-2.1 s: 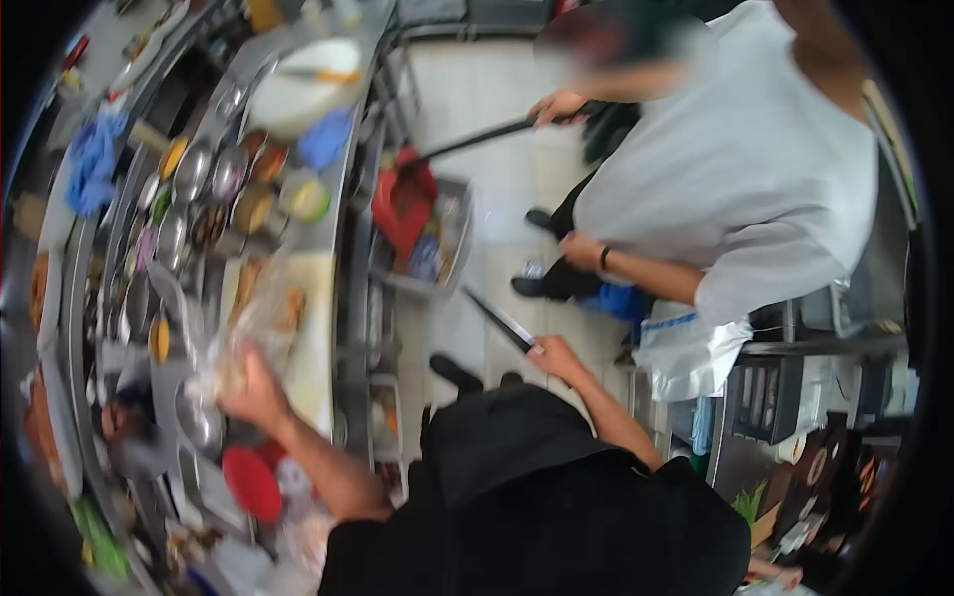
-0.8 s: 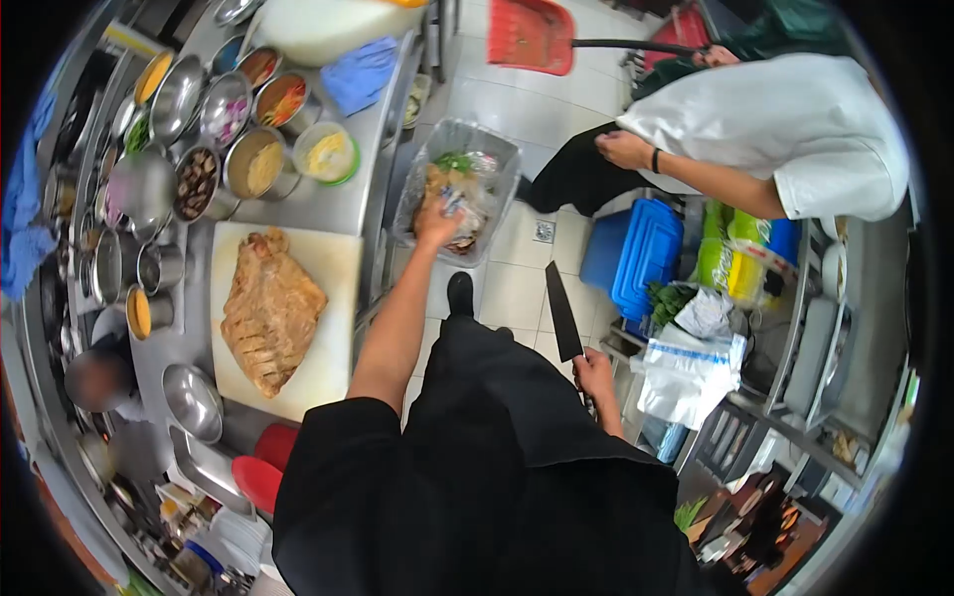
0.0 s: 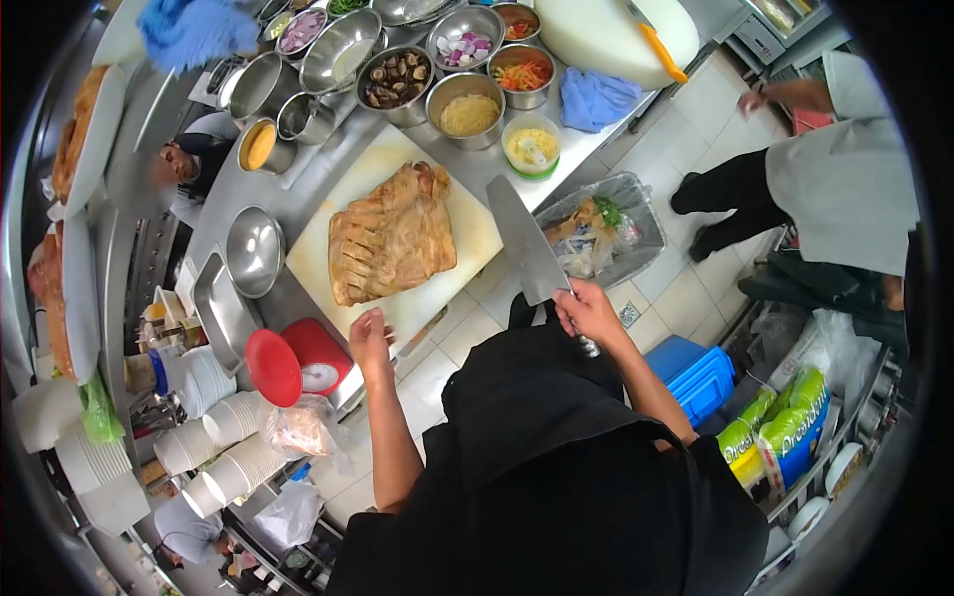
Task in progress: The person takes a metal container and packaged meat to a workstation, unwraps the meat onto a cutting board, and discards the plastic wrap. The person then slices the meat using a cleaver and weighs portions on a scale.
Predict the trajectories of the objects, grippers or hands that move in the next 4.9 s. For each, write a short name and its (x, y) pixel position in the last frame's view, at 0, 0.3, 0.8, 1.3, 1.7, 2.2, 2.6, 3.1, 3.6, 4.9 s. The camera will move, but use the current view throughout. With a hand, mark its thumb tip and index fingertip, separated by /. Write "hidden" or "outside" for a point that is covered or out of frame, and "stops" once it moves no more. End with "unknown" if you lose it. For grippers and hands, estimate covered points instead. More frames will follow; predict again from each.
steel cleaver: (534, 256) (526, 253) (529, 256) (518, 267) (480, 223) (459, 261) (442, 291) (463, 293) (452, 273) (465, 220)
slab of roast pork: (392, 234) (402, 231) (402, 238) (404, 230) (393, 227) (393, 229) (345, 250) (366, 248) (379, 254) (397, 241)
left hand: (380, 304)/(379, 303) (410, 179)/(401, 171) (445, 184)/(420, 170) (444, 169)/(416, 145) (336, 249)/(355, 244) (354, 271)/(346, 252) (303, 272)/(280, 244) (329, 296)/(316, 286) (378, 303)/(359, 297) (376, 260)/(338, 237)
right hand: (557, 290)/(562, 304) (553, 282)/(559, 292) (553, 283)/(550, 288) (539, 296)/(536, 302) (497, 280)/(503, 279) (465, 288)/(477, 279) (454, 308)/(462, 311) (484, 303)/(493, 306) (461, 278)/(469, 282) (499, 247)/(507, 243)

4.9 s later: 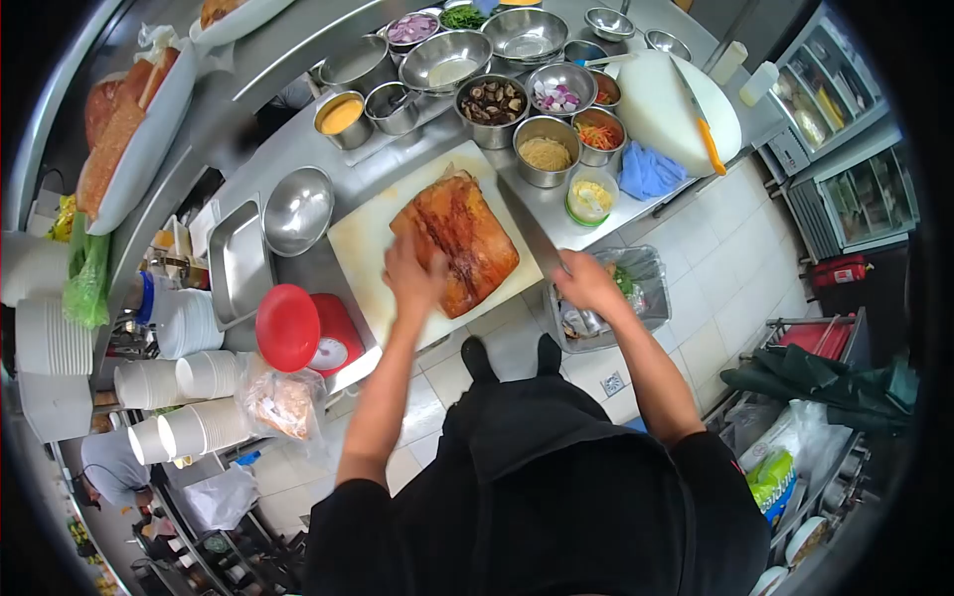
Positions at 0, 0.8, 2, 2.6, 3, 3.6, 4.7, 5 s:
steel cleaver: (534, 238) (490, 269) (529, 245) (501, 252) (472, 223) (477, 178) (438, 199) (460, 234)
slab of roast pork: (458, 243) (422, 252) (430, 242) (421, 248) (399, 254) (424, 246) (410, 239) (411, 239)
left hand: (439, 251)/(409, 218) (367, 228)/(373, 236) (447, 283)/(443, 258) (384, 241)/(380, 233) (380, 292)/(368, 245) (435, 246)/(417, 209) (419, 235)/(400, 201) (417, 233)/(395, 200)
right hand: (558, 268)/(563, 268) (502, 292)/(509, 296) (554, 267)/(555, 272) (513, 270)/(519, 273) (500, 264)/(504, 262) (506, 228)/(515, 230) (469, 239)/(476, 240) (491, 269)/(492, 266)

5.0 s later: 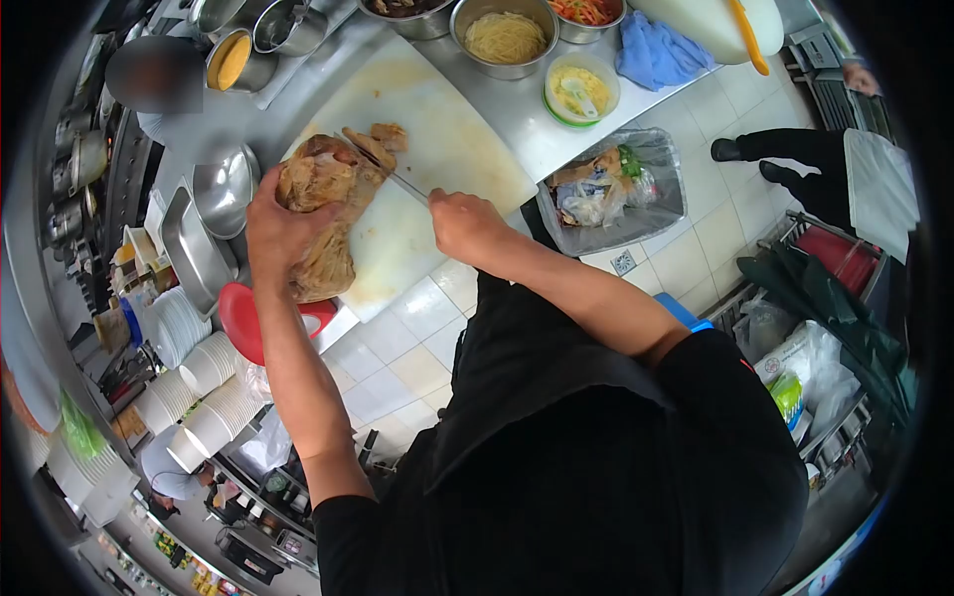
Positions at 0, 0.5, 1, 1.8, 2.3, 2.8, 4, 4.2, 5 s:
steel cleaver: (396, 177) (462, 233) (500, 212) (529, 195) (433, 135) (417, 164) (463, 117) (388, 86) hidden
slab of roast pork: (331, 209) (308, 209) (318, 204) (330, 213) stops
small cut portion of pork: (380, 143) (380, 143) (380, 143) (439, 138) (437, 172) (436, 175) (431, 181) (431, 181) hidden
left hand: (333, 203)/(298, 165) (298, 181)/(286, 147) (306, 147)/(305, 141) (438, 166)/(423, 128) (450, 195)/(426, 178) (447, 202)/(425, 188) (452, 239)/(432, 221) (440, 281)/(425, 268) (485, 424)/(489, 420)
right hand: (444, 215)/(446, 209) (500, 252)/(514, 257) (529, 244)/(541, 245) (549, 235)/(557, 238) (493, 192)/(499, 187) (485, 216)/(491, 213) (520, 166)/(519, 149) (462, 133)/(433, 106) (374, 467)/(367, 469)

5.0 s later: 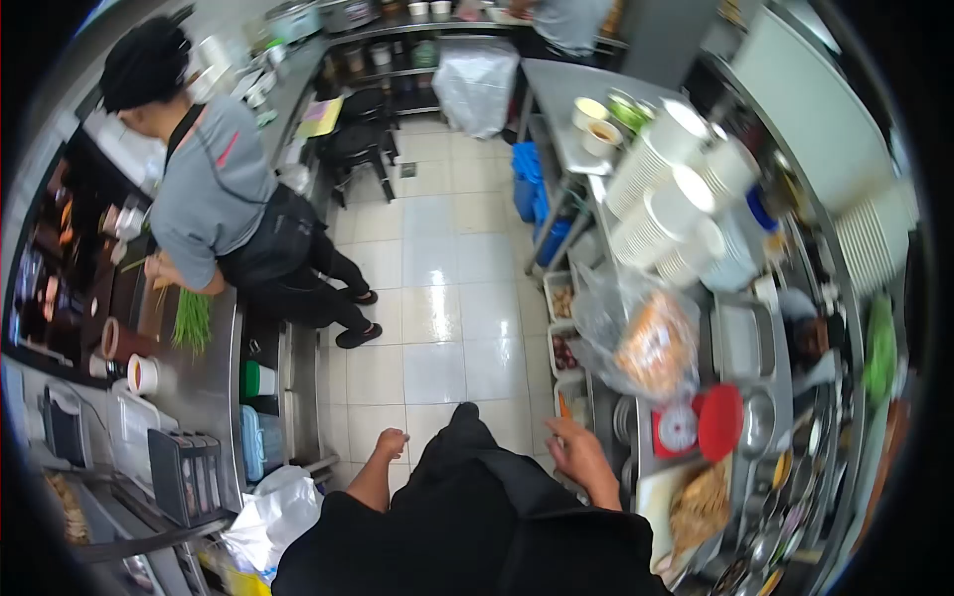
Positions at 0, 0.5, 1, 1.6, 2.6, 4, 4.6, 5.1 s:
small clear plastic bag: hidden hidden hidden (179, 106) (185, 63) (473, 261) (455, 419) (514, 485)
left hand: (409, 435)/(406, 435) (349, 384)/(344, 386) (384, 342)/(382, 345) (250, 181)/(253, 183) (331, 163)/(336, 175) (476, 233)/(488, 237) (482, 409)/(482, 414) (549, 493)/(549, 502)
right hand: (559, 435)/(556, 417) (460, 266)/(453, 255) (358, 127)/(349, 127) (201, 107)/(194, 111) (199, 48)/(194, 51) (438, 300)/(445, 307) (422, 444)/(427, 453) (487, 506)/(483, 509)

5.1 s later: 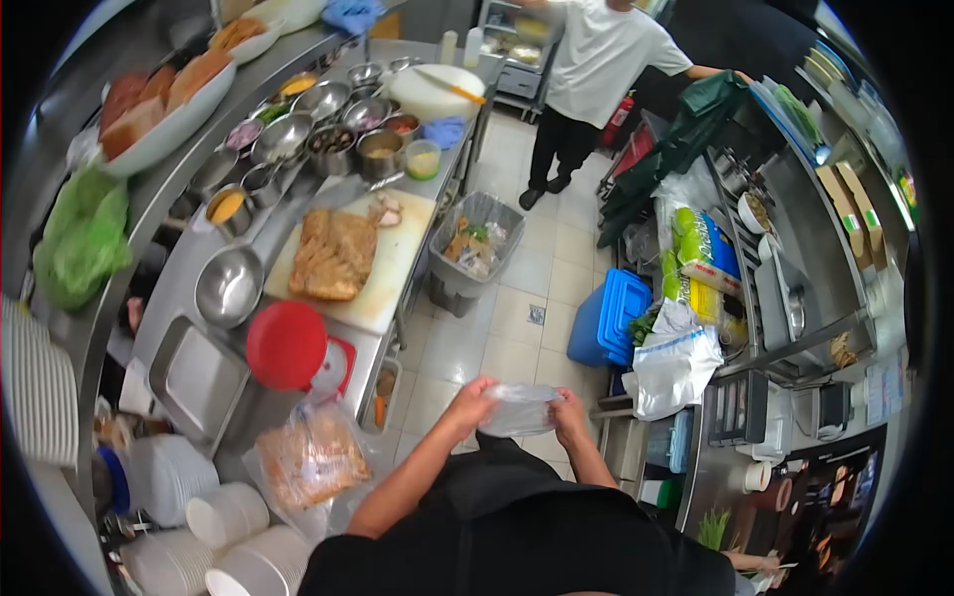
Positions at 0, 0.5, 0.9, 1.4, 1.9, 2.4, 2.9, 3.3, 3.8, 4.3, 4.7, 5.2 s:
small clear plastic bag: (519, 410) (483, 320) (514, 281) (521, 268) (542, 280) (545, 290) (538, 280) (530, 275) (546, 272) (555, 288) (551, 292) (503, 260)
left hand: (499, 395)/(498, 384) (483, 317)/(448, 294) (526, 282)/(520, 259) (516, 259)/(512, 256) (531, 275)/(531, 268) (537, 267)/(538, 268) (521, 261)/(519, 257) (511, 245)/(504, 250) (527, 257)/(518, 245) (539, 278)/(534, 275) (537, 275)/(530, 266) (469, 265)/(464, 255)
right hand: (543, 395)/(545, 391) (515, 302)/(512, 299) (529, 271)/(531, 260) (545, 261)/(547, 250) (567, 252)/(566, 250) (571, 270)/(575, 269) (576, 273)/(581, 270) (568, 285)/(575, 278) (583, 266)/(586, 256) (585, 267)/(586, 266) (588, 282)/(593, 278) (542, 249)/(538, 226)

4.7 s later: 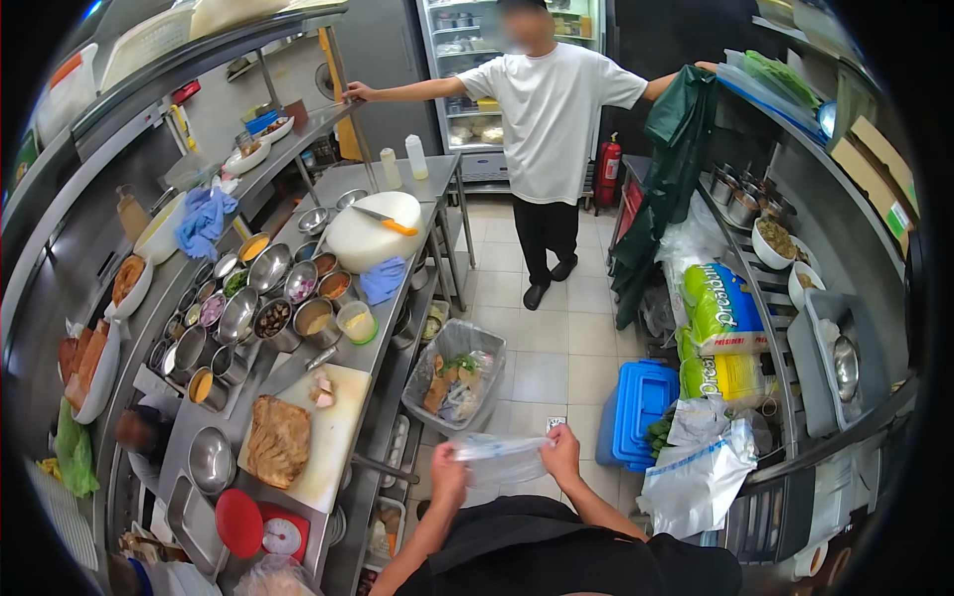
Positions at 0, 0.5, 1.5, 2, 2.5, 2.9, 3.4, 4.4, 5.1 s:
steel cleaver: (294, 371) (294, 371) (294, 371) (294, 371) (294, 371) (289, 371) (304, 367) (289, 377) (333, 386)
slab of roast pork: (277, 441) (277, 441) (277, 441) (277, 441) (277, 441) (273, 429) (266, 431) (250, 413) (250, 413)
small cut portion of pork: (320, 389) (320, 389) (320, 389) (320, 389) (320, 389) (320, 389) (320, 389) (230, 371) (231, 388)
small clear plastic bag: (501, 456) (417, 446) (279, 411) (241, 397) stops
left hand: (467, 452)/(459, 442) (367, 466)/(356, 460) (247, 414)/(230, 404) (240, 397)/(226, 397) (286, 376)/(273, 370) (298, 438)/(272, 433) (301, 424)/(268, 413) (231, 358)/(226, 360) (238, 433)/(230, 440)
right hand: (542, 441)/(549, 434) (448, 437)/(442, 409) (247, 389)/(242, 389) (259, 243)/(249, 229) (298, 117)/(299, 75) (324, 352)/(318, 350) (323, 356)/(315, 347) (300, 365)/(307, 370) (347, 384)/(351, 382)

